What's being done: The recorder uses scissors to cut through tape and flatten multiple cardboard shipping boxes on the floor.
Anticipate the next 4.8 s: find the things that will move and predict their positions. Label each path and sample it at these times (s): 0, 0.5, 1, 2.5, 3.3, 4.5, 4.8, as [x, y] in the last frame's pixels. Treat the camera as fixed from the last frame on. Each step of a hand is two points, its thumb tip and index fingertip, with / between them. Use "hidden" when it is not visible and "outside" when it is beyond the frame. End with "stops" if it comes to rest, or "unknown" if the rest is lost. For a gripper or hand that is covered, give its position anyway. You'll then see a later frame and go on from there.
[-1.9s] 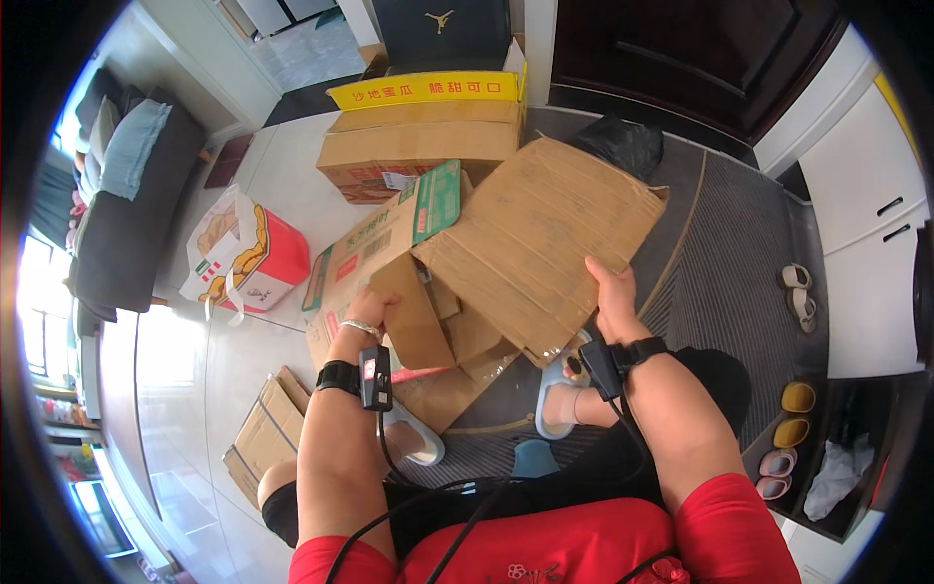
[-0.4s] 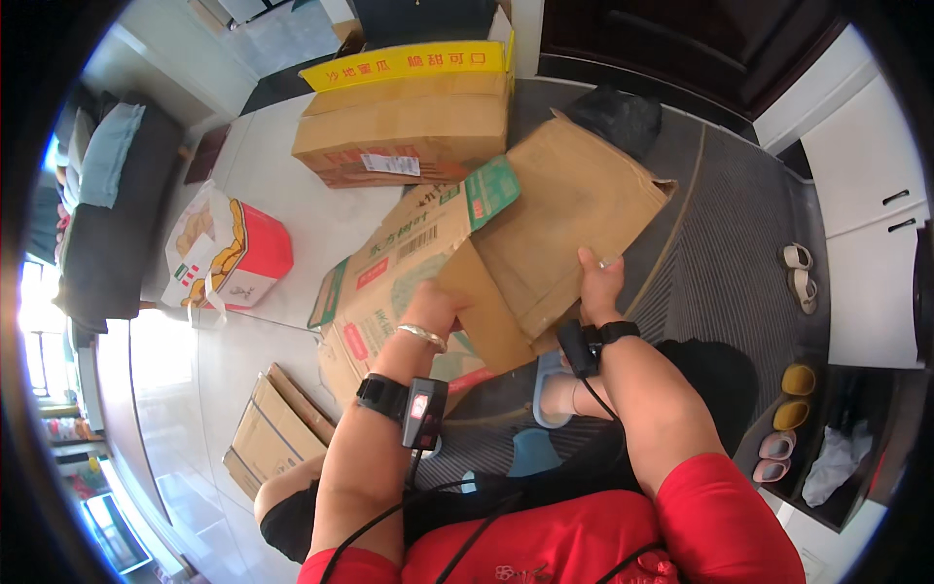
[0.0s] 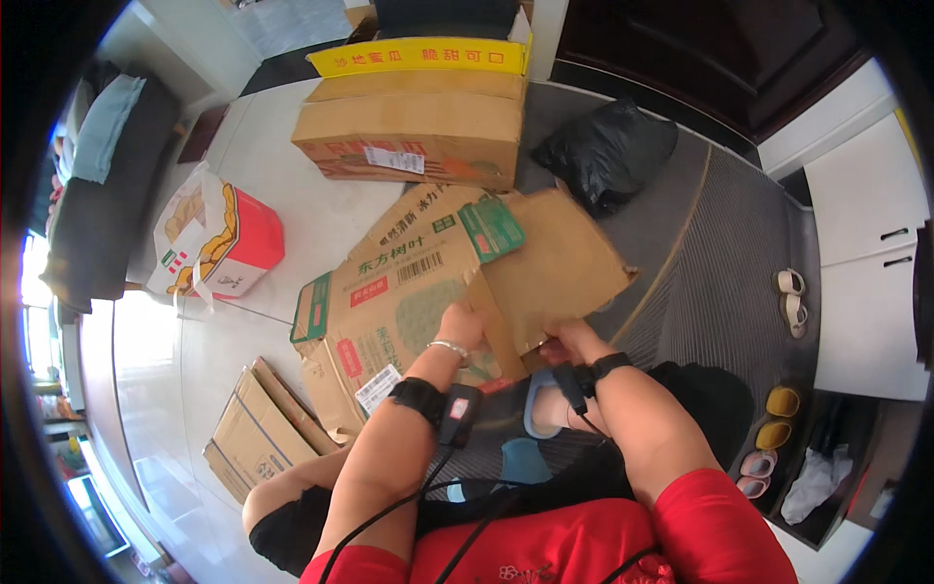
plain brown flattened cardboard: [555, 266] [569, 250] [595, 256] hidden hidden hidden hidden
flattened tea carton with green flaps and flower print: [409, 307] [440, 337] [434, 343] [446, 347] [431, 349] [417, 355] [430, 353]
left hand: [490, 305]/[487, 308] [309, 373]/[306, 364] [318, 357]/[316, 353] [335, 327]/[333, 318] [277, 290]/[262, 283] [484, 276]/[474, 249] [279, 323]/[284, 336]
right hand: [552, 319]/[551, 323] [600, 217]/[619, 210] [607, 245]/[622, 239] [557, 296]/[562, 292] [528, 231]/[535, 237] [531, 277]/[536, 268] [534, 274]/[530, 274]

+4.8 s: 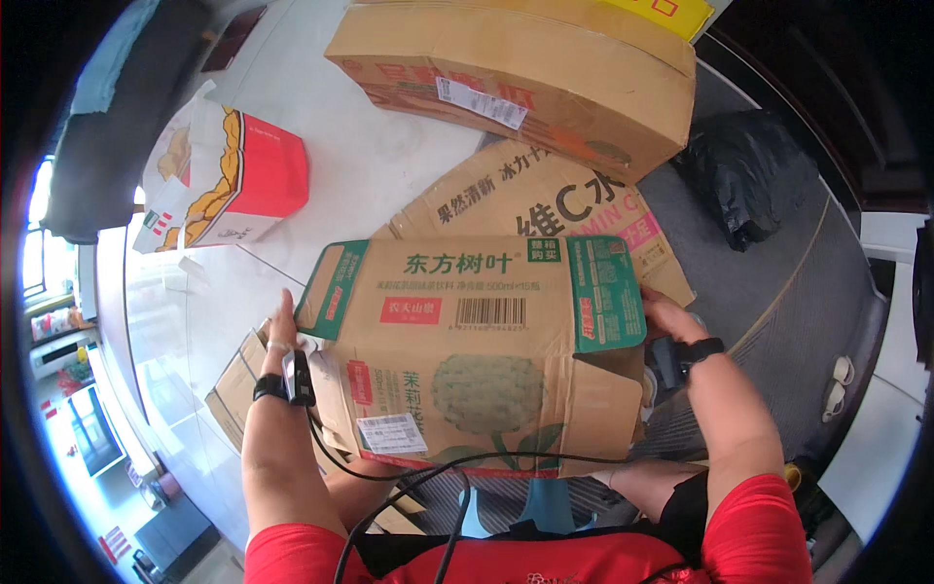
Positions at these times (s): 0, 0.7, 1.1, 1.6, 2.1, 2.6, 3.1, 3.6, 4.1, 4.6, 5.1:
flattened tea carton with green flaps and flower print: [474, 347] [476, 351] [477, 321] [777, 233] [821, 551] [771, 433] stops
flattened box with winking smiley face: hidden hidden [721, 562] [721, 562] [721, 562] [721, 562] [721, 562] [709, 546] [714, 549] [774, 566] [762, 417]
left hand: [294, 287]/[300, 296] [325, 326]/[336, 333] [292, 315]/[303, 309] outside unknown
right hand: [626, 299]/[618, 291] [632, 317]/[600, 327] [615, 281]/[591, 286] unknown

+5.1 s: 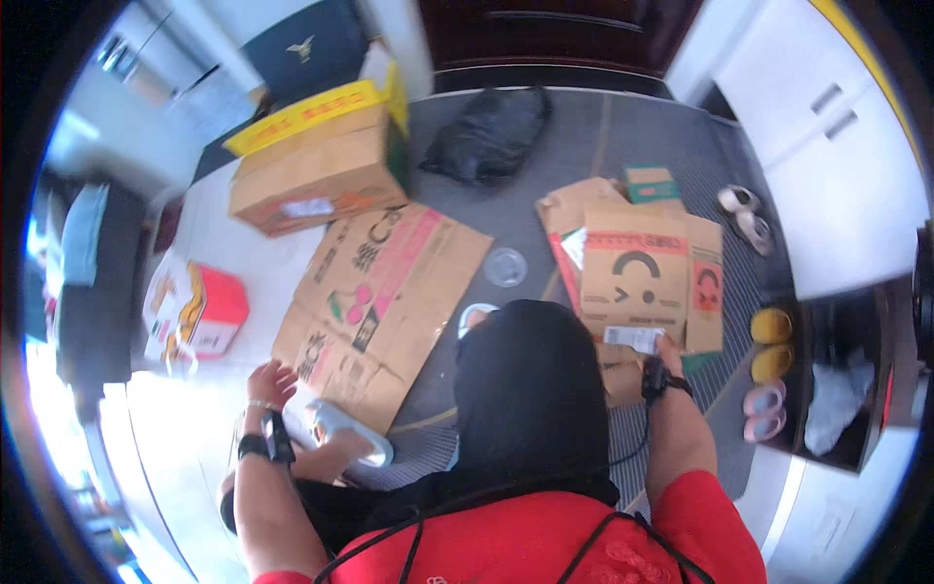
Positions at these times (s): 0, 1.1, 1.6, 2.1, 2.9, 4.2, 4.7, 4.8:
brown melon box with green ends: [318, 175] [318, 175] [324, 179] [317, 188] [329, 177] [291, 230] [294, 250] [292, 251]
left hand: [274, 356]/[278, 357] [191, 362]/[196, 348] [231, 402]/[233, 392] [241, 400]/[243, 386] [258, 401]/[260, 391] [309, 269]/[293, 257] [295, 277]/[266, 255] [310, 288]/[297, 249]
right hand: [659, 330]/[655, 324] [477, 106]/[495, 93] [354, 156]/[369, 128] [360, 189]/[354, 149] [386, 145]/[405, 126] [379, 239]/[373, 229] [552, 313]/[556, 319] [555, 344]/[555, 350]

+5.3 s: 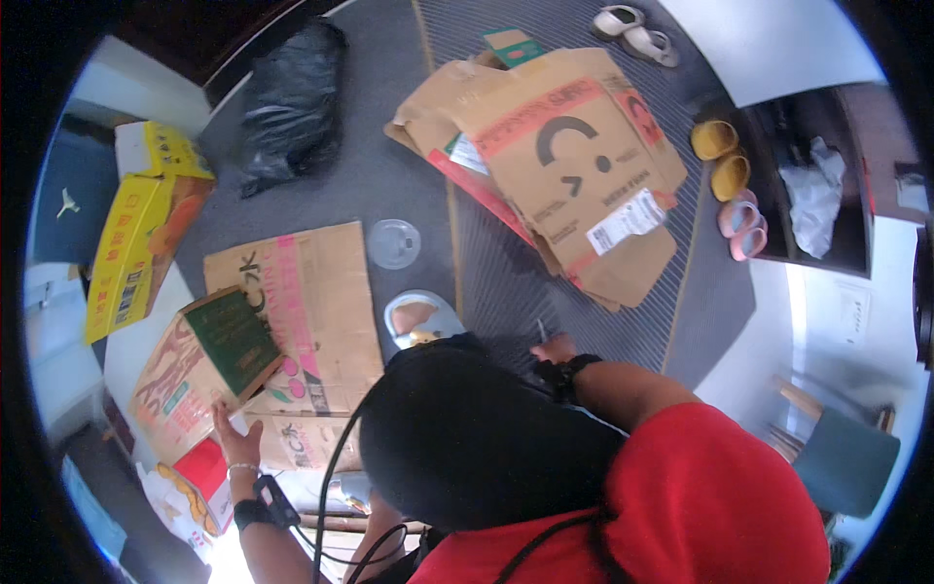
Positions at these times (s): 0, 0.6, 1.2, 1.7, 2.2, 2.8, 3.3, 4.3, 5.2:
brown melon box with green ends: [204, 372] [186, 390] [194, 389] [186, 386] [138, 458] [220, 563] [236, 581] outside outside
black-handled scissors: [543, 336] hidden hidden hidden [346, 105] outside outside outside outside
left hand: [255, 423]/[218, 395] [263, 410]/[222, 395] [270, 382]/[255, 400] [249, 412]/[254, 417] [130, 524]/[136, 520] [212, 583]/[217, 574] outside/[229, 580] outside outside
right hand: [532, 356]/[542, 352] [526, 303]/[536, 302] [485, 270]/[489, 277] [451, 328]/[460, 337] [300, 73]/[299, 113] outside outside outside outside

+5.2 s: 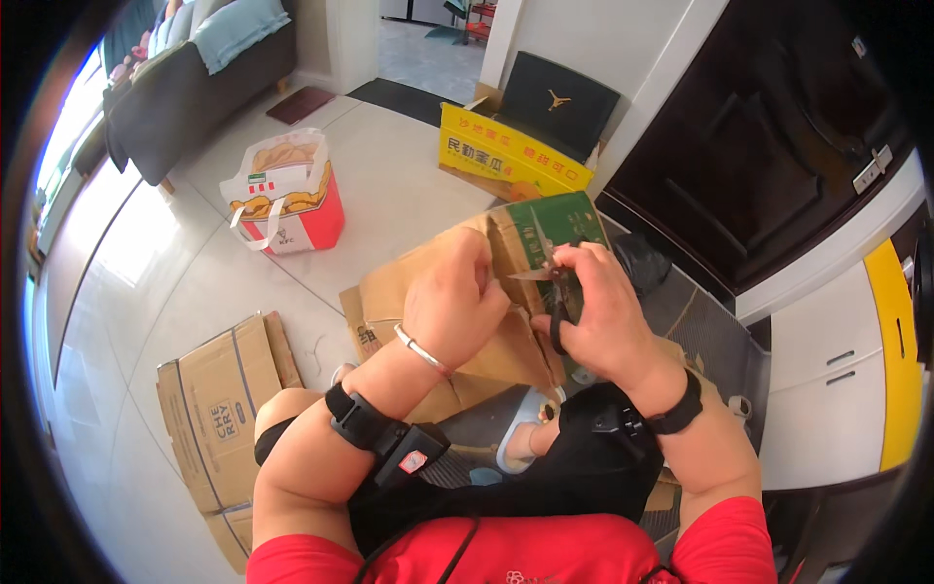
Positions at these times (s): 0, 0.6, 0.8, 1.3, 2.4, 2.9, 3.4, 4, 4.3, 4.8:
brown melon box with green ends: [482, 299] [511, 245] [447, 244] [387, 267] [398, 266] [402, 254] [403, 252] [402, 249] [415, 255] [405, 266]
black-handled scissors: [555, 292] [620, 262] [613, 285] [430, 316] [416, 343] [443, 403] [444, 402] [477, 349] [457, 315] [502, 299]
left hand: [480, 271]/[486, 273] [483, 253]/[475, 231] [449, 171]/[425, 165] [354, 239]/[361, 211] [372, 194]/[359, 182] [389, 162]/[374, 152] [373, 164]/[363, 154] [368, 154]/[363, 146] [389, 164]/[383, 152] [350, 192]/[317, 142]
right hand: [552, 306]/[559, 256] [588, 254]/[618, 200] [601, 292]/[624, 239] [431, 326]/[419, 283] [418, 355]/[415, 329] [434, 401]/[434, 392] [446, 410]/[443, 396] [467, 345]/[467, 338] [438, 334]/[475, 287] [497, 303]/[503, 290]

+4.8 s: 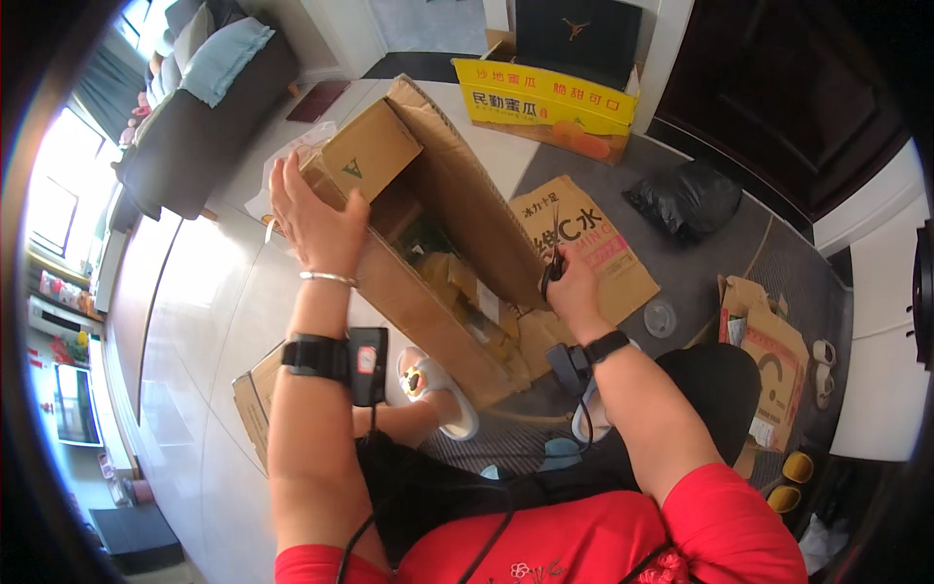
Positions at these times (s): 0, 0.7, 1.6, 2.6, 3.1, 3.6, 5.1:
brown melon box with green ends: [430, 248] [454, 211] [555, 132] [505, 254] [534, 259] [541, 200] [396, 243]
black-handled scissors: [555, 260] [561, 280] [651, 302] [629, 225] [657, 213] hidden [543, 341]
small flattened yellow-brown box with labels: [464, 299] [466, 324] [610, 336] stops
left hand: [346, 188]/[293, 151] [350, 179]/[343, 173] [414, 60]/[417, 41] [481, 201]/[450, 186] [514, 239]/[504, 199] [432, 188]/[445, 153] [387, 352]/[404, 347]
right hand: [549, 265]/[554, 249] [546, 288]/[558, 270] [623, 287]/[643, 247] [603, 242]/[621, 218] [645, 203]/[640, 201] [650, 216]/[622, 227] [558, 345]/[556, 339]

